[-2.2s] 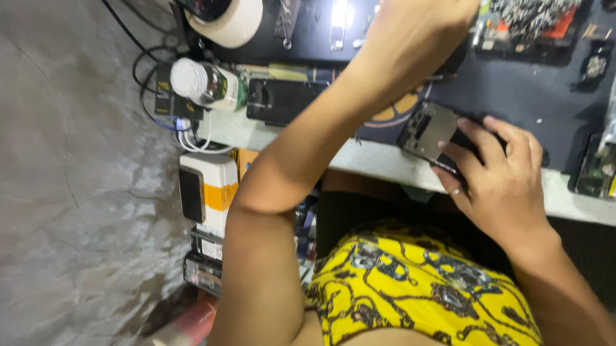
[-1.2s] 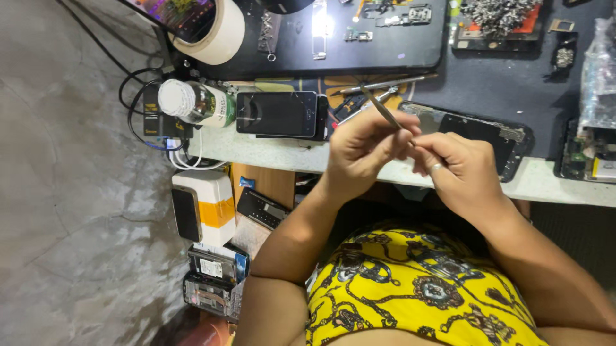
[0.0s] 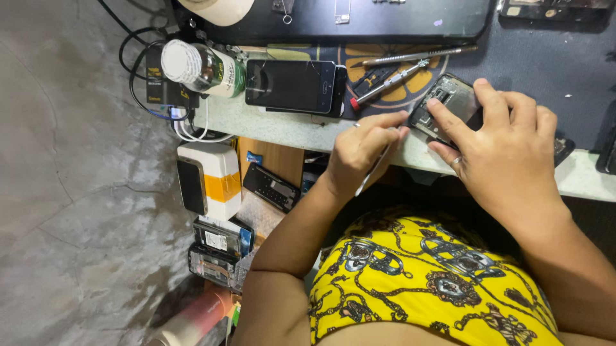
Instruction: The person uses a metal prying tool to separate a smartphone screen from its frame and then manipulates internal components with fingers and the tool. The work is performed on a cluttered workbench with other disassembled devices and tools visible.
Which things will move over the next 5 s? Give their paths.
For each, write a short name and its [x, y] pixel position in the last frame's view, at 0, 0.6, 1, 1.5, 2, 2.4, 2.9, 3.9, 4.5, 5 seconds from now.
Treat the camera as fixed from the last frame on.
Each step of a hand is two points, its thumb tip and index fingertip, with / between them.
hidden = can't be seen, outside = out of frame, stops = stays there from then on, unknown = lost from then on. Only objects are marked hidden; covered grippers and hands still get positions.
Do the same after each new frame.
thin metal prying tool: [385, 151] [404, 149] [405, 148] [407, 149] [408, 149] [408, 147] [407, 149] [405, 148] stops
left hand: [404, 132]/[397, 133] [417, 131]/[418, 125] [419, 128]/[417, 125] [423, 124]/[419, 124] [417, 131]/[421, 120] [417, 132]/[420, 120] [416, 132]/[420, 121] [419, 125]/[412, 129] [418, 123]/[413, 125] [420, 122]/[414, 123]

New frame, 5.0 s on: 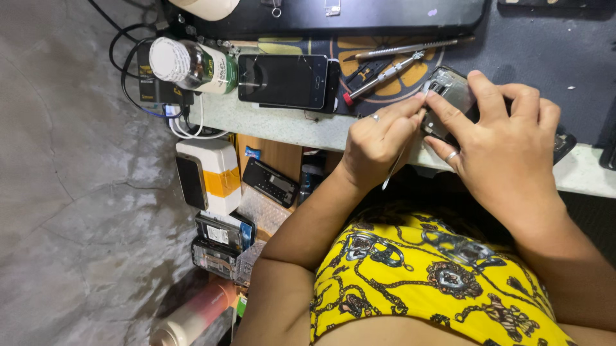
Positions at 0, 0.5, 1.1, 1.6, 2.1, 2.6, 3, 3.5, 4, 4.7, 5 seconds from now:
thin metal prying tool: [405, 139] [400, 143] [402, 143] [405, 141] [408, 133] [377, 103] [385, 87] [367, 105] [400, 94] [397, 136] [400, 136]
left hand: [419, 116]/[413, 118] [417, 119]/[409, 123] [414, 125]/[413, 118] [417, 123]/[417, 115] [416, 117]/[417, 110] [378, 109]/[371, 100] [377, 112]/[376, 92] [357, 128]/[359, 113] [395, 91]/[400, 72] [405, 116]/[412, 100] [406, 117]/[414, 98]
right hand: [432, 142]/[433, 97] [433, 141]/[432, 94] [433, 140]/[432, 95] [434, 141]/[433, 95] [433, 141]/[436, 98] [431, 154]/[448, 90] [428, 154]/[445, 95] [433, 155]/[451, 100] [442, 172]/[464, 111] [428, 132]/[436, 83] [429, 133]/[437, 82]

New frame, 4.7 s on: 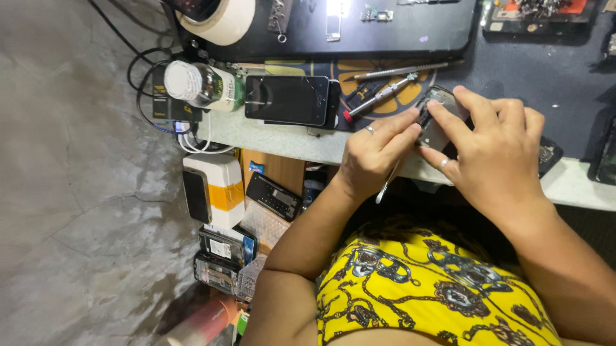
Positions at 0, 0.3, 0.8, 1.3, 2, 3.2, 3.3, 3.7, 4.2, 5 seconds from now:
right hand: [429, 153]/[436, 108] [430, 154]/[437, 108] [429, 153]/[438, 108] [429, 153]/[437, 109] [430, 156]/[438, 110] [445, 104]/[438, 100] [442, 103]/[436, 99] [442, 103]/[439, 100] [441, 101]/[447, 103] [457, 156]/[460, 152]

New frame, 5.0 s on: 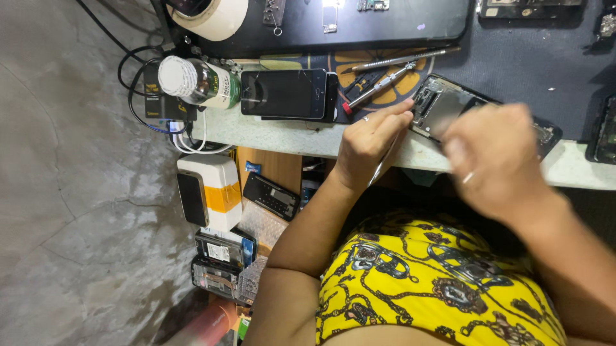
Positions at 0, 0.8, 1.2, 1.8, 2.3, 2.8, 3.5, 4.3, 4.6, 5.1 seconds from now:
right hand: [450, 143]/[453, 138] [425, 149]/[422, 109] [437, 120]/[430, 90] [432, 98]/[439, 99] [422, 100]/[431, 98] [432, 86]/[436, 79] [420, 147]/[427, 95] stops

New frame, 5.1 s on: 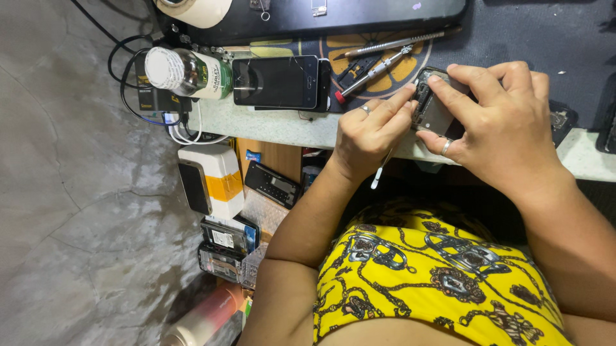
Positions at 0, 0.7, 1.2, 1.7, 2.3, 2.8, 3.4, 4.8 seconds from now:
right hand: [427, 137]/[435, 81] [428, 137]/[435, 82] [428, 136]/[435, 81] [428, 137]/[435, 81] [428, 137]/[435, 81] [428, 137]/[435, 82] [427, 137]/[434, 82] [431, 120]/[431, 78]

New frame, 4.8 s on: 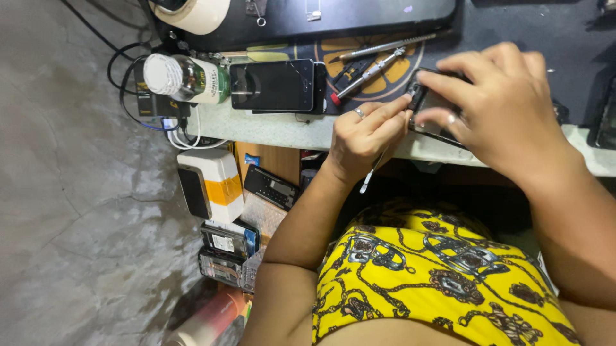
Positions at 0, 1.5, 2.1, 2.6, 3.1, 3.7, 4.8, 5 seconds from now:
thin metal prying tool: [385, 148] [389, 150] [389, 149] [388, 148] [386, 145] [377, 132] [386, 143] [385, 145]
left hand: [408, 115]/[405, 113] [411, 116]/[406, 117] [408, 116]/[406, 115] [408, 115]/[404, 116] [408, 112]/[402, 111] [403, 100]/[396, 104] [405, 108]/[400, 110] [406, 108]/[400, 110]
right hand: [425, 121]/[424, 81] [425, 81]/[420, 72] [430, 87]/[431, 84] [425, 81]/[429, 76] [451, 72]/[464, 67] [418, 139]/[421, 90] stops

